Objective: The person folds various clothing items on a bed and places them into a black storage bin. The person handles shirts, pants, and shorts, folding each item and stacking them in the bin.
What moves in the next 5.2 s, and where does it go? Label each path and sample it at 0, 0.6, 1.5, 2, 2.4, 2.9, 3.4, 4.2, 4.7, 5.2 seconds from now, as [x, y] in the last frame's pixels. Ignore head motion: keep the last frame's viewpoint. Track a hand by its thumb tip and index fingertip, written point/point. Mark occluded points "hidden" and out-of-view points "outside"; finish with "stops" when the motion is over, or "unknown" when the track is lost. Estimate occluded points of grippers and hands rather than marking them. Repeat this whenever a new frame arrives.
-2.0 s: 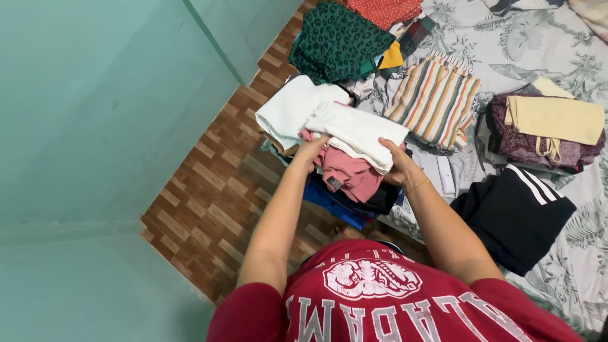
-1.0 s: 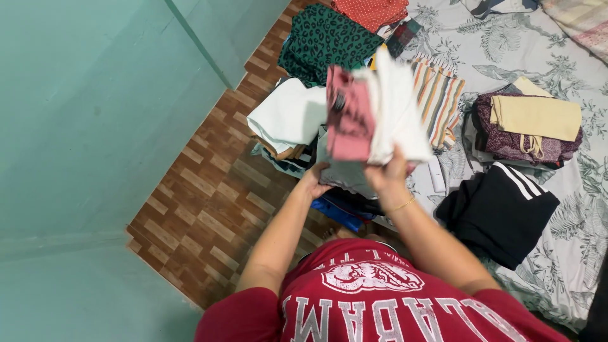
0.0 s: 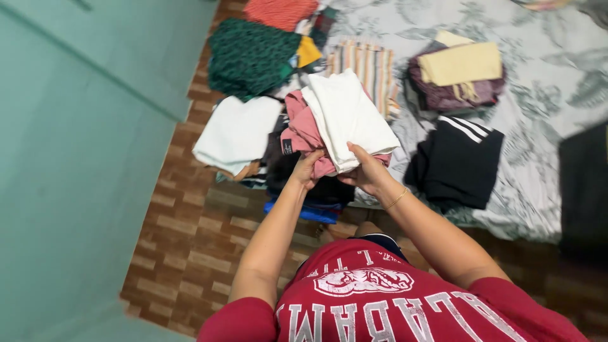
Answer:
white and pink folded clothes stack: [340, 123] [470, 160] [476, 163] [518, 147] [581, 140] outside outside outside outside outside
left hand: [322, 153]/[325, 142] [451, 174]/[454, 174] [491, 174]/[468, 169] [513, 141]/[510, 153] [590, 140]/[552, 146] outside outside outside outside outside
right hand: [351, 146]/[340, 151] [485, 182]/[472, 180] [487, 196]/[477, 209] outside/[555, 138] outside outside outside outside outside outside

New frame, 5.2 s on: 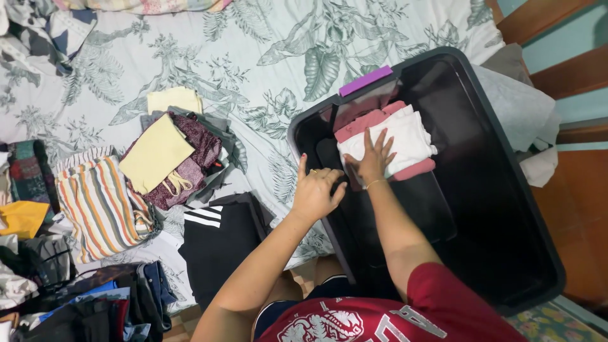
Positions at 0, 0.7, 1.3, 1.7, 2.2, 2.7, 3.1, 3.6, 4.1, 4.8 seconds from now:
yellow, maroon and dark folded clothes stack: [169, 159] [169, 159] [169, 159] [169, 159] [170, 166] [171, 160] [176, 162] [173, 163] [164, 158] [180, 153]
white New Zealand shirt: hidden hidden hidden hidden hidden outside outside outside outside [33, 214]
left hand: [344, 185]/[340, 176] [300, 206]/[301, 202] [176, 208]/[179, 205] [166, 194]/[164, 199] [163, 182]/[158, 180] [173, 200]/[164, 199] [184, 193]/[187, 192] [184, 195]/[178, 190] [184, 193]/[171, 175] [187, 191]/[177, 188]
right hand: [343, 159]/[367, 127] [299, 170]/[293, 161] [200, 229]/[197, 221] [188, 227]/[187, 218] [175, 199]/[173, 171] [183, 169]/[187, 164] [174, 177]/[178, 165] [180, 175]/[181, 165] [169, 177]/[172, 166] [189, 173]/[188, 164]

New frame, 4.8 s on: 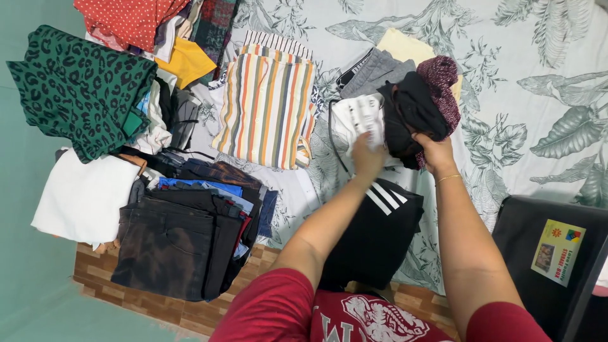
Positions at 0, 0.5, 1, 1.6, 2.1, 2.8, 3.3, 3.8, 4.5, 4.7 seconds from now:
yellow, maroon and dark folded clothes stack: [421, 106] [426, 109] [436, 111] [461, 124] [505, 173] outside outside outside outside outside
white New Zealand shirt: [361, 122] [365, 131] [378, 121] [404, 148] [444, 218] outside outside outside outside outside
left hand: [379, 145]/[367, 132] [360, 137]/[334, 136] [398, 143]/[377, 132] [383, 148]/[380, 137] [385, 161]/[383, 146] [585, 293]/[589, 258] outside outside outside outside
right hand: [414, 137]/[417, 125] [417, 139]/[421, 127] [425, 139]/[429, 126] [441, 149]/[448, 135] [486, 181]/[484, 173] outside outside outside outside/[550, 340] outside

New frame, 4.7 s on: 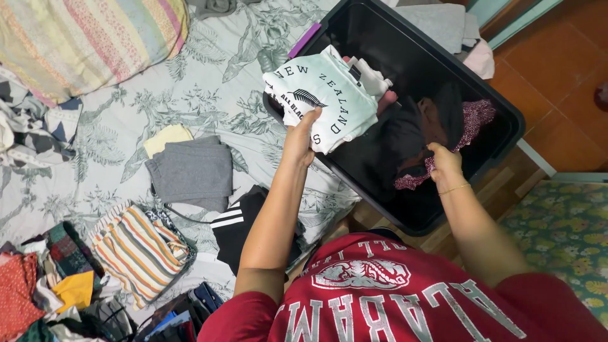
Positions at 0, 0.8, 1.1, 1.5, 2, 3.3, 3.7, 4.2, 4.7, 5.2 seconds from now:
yellow, maroon and dark folded clothes stack: [432, 131] [455, 124] [405, 133] [409, 142] [409, 142] [409, 142] [409, 142] [409, 142] [409, 142] hidden
white New Zealand shirt: [321, 99] [312, 111] [308, 113] [358, 114] [433, 133] [418, 114] [424, 111] [430, 124] stops
left hand: [318, 111]/[317, 106] [309, 122]/[309, 114] [307, 125]/[306, 118] [360, 130]/[359, 120] [403, 125]/[395, 114] [370, 135]/[390, 138] [377, 124]/[376, 133] [355, 93]/[357, 83] [275, 177]/[275, 172] [249, 199]/[249, 202]
right hand: [428, 146]/[432, 142] [414, 137]/[448, 131] [362, 154]/[374, 145] [423, 127]/[425, 119] [493, 130]/[494, 122] [426, 126]/[424, 120] [430, 124]/[429, 118] [384, 118]/[381, 115] [304, 157]/[302, 155] [280, 201]/[280, 199]

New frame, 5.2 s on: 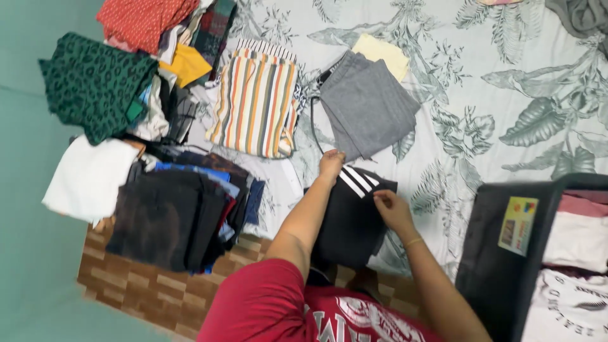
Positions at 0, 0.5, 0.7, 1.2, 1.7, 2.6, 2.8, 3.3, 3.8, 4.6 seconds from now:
gray folded shorts: [367, 106] [350, 98] [353, 98] [377, 148] [405, 171] [359, 194] [344, 183] stops
black-brown folded pants bundle: [163, 220] [163, 220] [163, 220] [163, 220] [163, 220] [163, 220] [163, 220] [163, 220] [163, 220] [151, 217]
left hand: [344, 152]/[338, 151] [357, 129]/[335, 142] [362, 124]/[352, 134] [364, 141]/[371, 143] [353, 196]/[358, 171] [343, 228]/[341, 205] [332, 228]/[328, 207] [240, 220]/[227, 207] [199, 245]/[176, 212] [180, 241]/[179, 218]
right hand: [376, 198]/[376, 195] [357, 197]/[356, 195] [360, 194]/[359, 191] [435, 178]/[404, 169] [455, 207]/[439, 177] [376, 227]/[378, 205] [358, 231]/[359, 213] [292, 224]/[290, 209] [183, 234]/[179, 221] [173, 239]/[169, 228]

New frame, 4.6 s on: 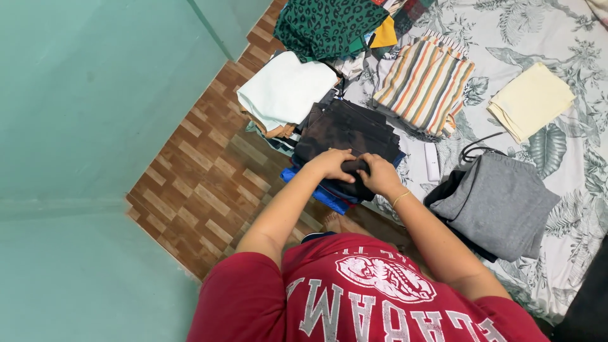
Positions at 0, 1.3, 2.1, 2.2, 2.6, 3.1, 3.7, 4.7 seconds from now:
black-brown folded pants bundle: [347, 143] [349, 151] [349, 141] [346, 140] [353, 148] [350, 149] [358, 135] [508, 181]
left hand: [350, 180]/[353, 159] [310, 160]/[297, 157] [312, 134]/[315, 142] [310, 148]/[311, 159] [317, 162]/[318, 170] [324, 165]/[312, 161] [324, 172]/[331, 172] [487, 172]/[510, 179]
right hand: [359, 173]/[359, 162] [357, 180]/[349, 165] [373, 149]/[373, 128] [375, 149]/[372, 129] [340, 180]/[348, 162] [332, 187]/[351, 164] [366, 159]/[373, 134] [541, 227]/[552, 200]

